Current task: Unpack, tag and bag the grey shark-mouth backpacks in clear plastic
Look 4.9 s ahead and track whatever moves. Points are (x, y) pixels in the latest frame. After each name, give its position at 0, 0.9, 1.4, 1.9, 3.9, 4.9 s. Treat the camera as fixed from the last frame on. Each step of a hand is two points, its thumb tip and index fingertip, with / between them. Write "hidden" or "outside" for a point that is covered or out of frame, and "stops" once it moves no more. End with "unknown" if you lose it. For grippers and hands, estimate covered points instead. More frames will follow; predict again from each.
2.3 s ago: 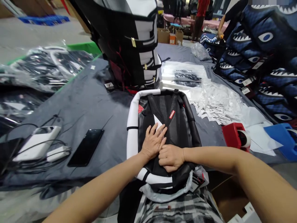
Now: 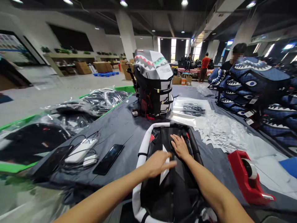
grey shark-mouth backpack with black back and white trim: (169, 170) (169, 153) (168, 152) (168, 153) (169, 157) (176, 170)
clear plastic bag: hidden (186, 117) (190, 115) (182, 112) (169, 124) (176, 164)
left hand: (174, 165)/(171, 160) (178, 146)/(177, 136) (178, 146)/(177, 136) (185, 131)/(179, 120) (148, 138)/(148, 140) unknown
right hand: (172, 140)/(170, 136) (195, 121)/(197, 123) (202, 106)/(201, 107) (190, 106)/(191, 107) (189, 136)/(190, 139) (221, 200)/(219, 189)

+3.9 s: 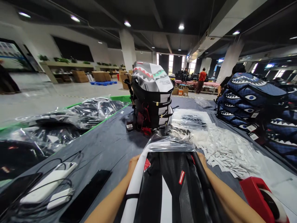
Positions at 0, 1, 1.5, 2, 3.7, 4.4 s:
grey shark-mouth backpack with black back and white trim: (169, 186) (179, 206) (175, 192) (170, 179) (171, 171) (171, 174)
clear plastic bag: (169, 141) (179, 196) (175, 190) (170, 185) (171, 186) (170, 190)
right hand: (193, 156)/(193, 159) outside unknown

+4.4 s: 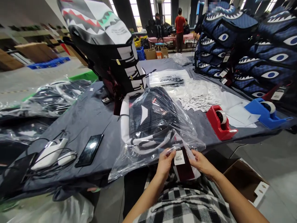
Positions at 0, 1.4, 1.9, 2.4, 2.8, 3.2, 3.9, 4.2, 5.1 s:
clear plastic bag: (152, 130) (151, 134) (156, 125) (153, 133) (157, 130) (156, 132) (153, 133) (159, 130) (156, 128)
left hand: (178, 151)/(175, 153) (186, 161)/(197, 159) unknown
right hand: (186, 160)/(185, 159) (194, 137)/(190, 132) (201, 131)/(194, 125) (205, 146)/(204, 148) (201, 150)/(208, 157) (206, 146)/(213, 148) (207, 143)/(208, 144) (195, 144)/(200, 148) (204, 142)/(206, 138)

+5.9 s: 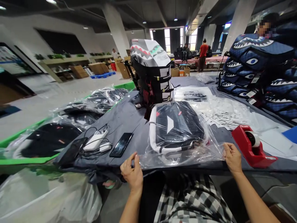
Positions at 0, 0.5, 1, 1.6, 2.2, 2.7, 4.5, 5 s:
strip of clear tape: hidden hidden hidden (269, 154) (265, 150) (227, 164) hidden hidden
strip of clear tape: hidden hidden hidden hidden hidden hidden (272, 153) (266, 151)
left hand: (138, 155)/(137, 153) (179, 156)/(173, 155) (177, 146)/(173, 149) (177, 145)/(172, 150) (178, 147)/(171, 151) (178, 146)/(172, 151) (159, 148)/(158, 148) unknown
right hand: (223, 143)/(223, 145) (227, 144)/(227, 145) (226, 143)/(226, 145) (271, 151)/(275, 156) (266, 148)/(271, 157) (233, 156)/(234, 167) (278, 150)/(283, 158) (267, 149)/(271, 157)

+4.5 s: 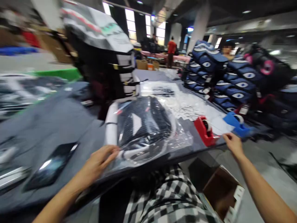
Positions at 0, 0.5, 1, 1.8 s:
strip of clear tape: (220, 134) (216, 134) (186, 156) (130, 138)
right hand: (222, 132)/(225, 137) (217, 132)/(219, 138) (187, 151)/(190, 160) (132, 141)/(137, 136)

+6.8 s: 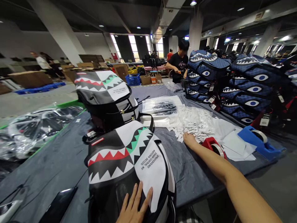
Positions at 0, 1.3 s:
grey shark-mouth backpack: (130, 170) (113, 212)
small white packet: (186, 133) outside
left hand: (131, 209)/(151, 191) (100, 170)/(101, 165)
right hand: (183, 140)/(184, 137) outside

